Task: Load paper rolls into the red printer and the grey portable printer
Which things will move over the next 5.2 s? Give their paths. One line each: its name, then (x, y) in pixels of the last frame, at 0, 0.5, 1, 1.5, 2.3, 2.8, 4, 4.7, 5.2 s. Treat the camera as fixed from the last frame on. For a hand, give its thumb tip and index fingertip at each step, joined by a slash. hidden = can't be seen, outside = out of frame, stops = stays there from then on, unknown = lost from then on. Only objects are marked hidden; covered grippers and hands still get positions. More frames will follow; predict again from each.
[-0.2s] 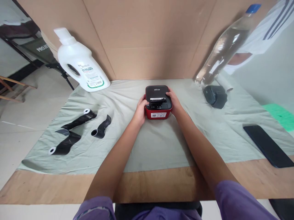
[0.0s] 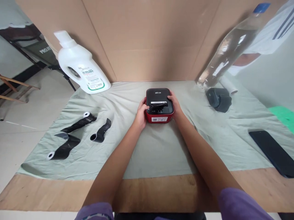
red printer with black lid: (159, 106) (159, 106) (160, 106) (161, 106) (166, 109) (163, 102) (163, 107) (161, 102) (161, 103)
black paper roll with white core: hidden hidden hidden (160, 111) (137, 92) (102, 100) (104, 102) stops
black paper roll with white core: (87, 118) (87, 118) (87, 118) (87, 118) (87, 118) (87, 118) (151, 92) (158, 104) (157, 105)
left hand: (148, 107)/(148, 97) (149, 108)/(148, 96) (148, 105)/(147, 97) (148, 105)/(147, 97) (149, 104)/(148, 97) (148, 103)/(146, 95) (148, 102)/(149, 95) (156, 117)/(161, 112) (159, 116)/(165, 114)
right hand: (167, 96)/(164, 90) (167, 96)/(165, 92) (170, 91)/(163, 91) (168, 94)/(166, 95) (144, 98)/(143, 96) (102, 100)/(103, 97) (152, 93)/(146, 83) (159, 100)/(155, 101) (172, 79)/(171, 77)

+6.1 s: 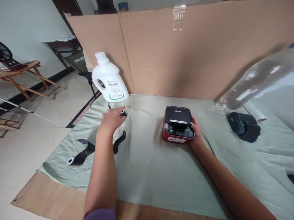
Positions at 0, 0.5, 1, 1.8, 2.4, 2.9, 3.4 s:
black paper roll with white core: (123, 114) (120, 115) (115, 122) (105, 135) stops
left hand: (127, 115)/(128, 107) (121, 116)/(122, 113) unknown

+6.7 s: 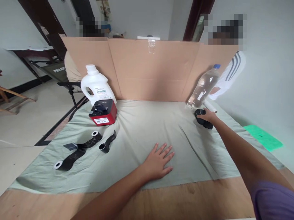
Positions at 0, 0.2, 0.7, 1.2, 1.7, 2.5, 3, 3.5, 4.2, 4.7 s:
grey portable printer: (196, 119) (188, 120) (157, 129) stops
left hand: (174, 169)/(175, 154) (175, 172)/(176, 155) (175, 175)/(176, 158) (165, 160)/(169, 159) (150, 126)/(150, 127) (150, 127)/(148, 127) (150, 127)/(148, 127) (150, 125)/(151, 117) (151, 116)/(150, 122) (156, 125)/(158, 124)

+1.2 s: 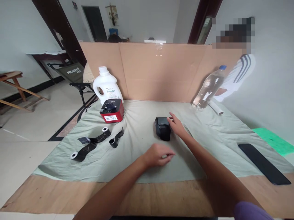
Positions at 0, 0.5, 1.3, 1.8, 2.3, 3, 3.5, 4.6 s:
black paper roll with white core: hidden hidden hidden hidden hidden (161, 122) (163, 121) (83, 160)
left hand: (171, 156)/(175, 156) (156, 125)/(155, 125) (156, 125)/(154, 126) (156, 125)/(154, 126) (156, 124)/(156, 116) (157, 115)/(156, 121) (162, 124)/(163, 123) (88, 162)/(85, 166)

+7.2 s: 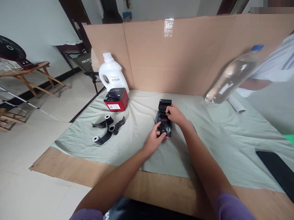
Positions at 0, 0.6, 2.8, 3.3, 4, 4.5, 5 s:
red printer with black lid: (116, 100) (116, 100) (116, 100) (115, 100) (158, 106) (166, 115) (166, 117)
grey portable printer: (164, 118) (164, 122) (224, 116) stops
left hand: (167, 132)/(161, 122) (165, 136)/(170, 136) (165, 108)/(168, 105) (108, 96)/(110, 97) (146, 106)/(148, 100) (155, 117)/(154, 108) (154, 119)/(154, 110)
right hand: (168, 114)/(166, 113) (166, 113)/(167, 112) (235, 114)/(238, 110) (121, 110)/(124, 97) (154, 118)/(168, 100) (164, 129)/(177, 111) (163, 130)/(179, 112)

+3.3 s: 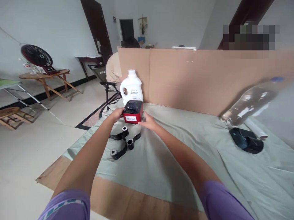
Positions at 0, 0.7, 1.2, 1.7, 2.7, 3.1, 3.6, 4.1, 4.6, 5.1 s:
red printer with black lid: (133, 112) (181, 124) (188, 134) (188, 136) stops
black paper roll with white core: hidden hidden hidden hidden hidden hidden hidden (187, 138) (186, 134) (176, 125)
left hand: (126, 108)/(128, 109) (169, 123)/(168, 116) (177, 136)/(174, 125) (177, 137)/(175, 127) (178, 135)/(173, 140) (177, 136)/(178, 133) (182, 139)/(179, 124) (181, 139)/(180, 125) (186, 133)/(188, 134) (174, 127)/(176, 119)
right hand: (138, 123)/(142, 110) (177, 137)/(190, 119) (185, 149)/(199, 131) (184, 151)/(201, 132) (186, 151)/(196, 136) (186, 151)/(197, 136) (186, 151)/(199, 134) (186, 151)/(197, 135) stops

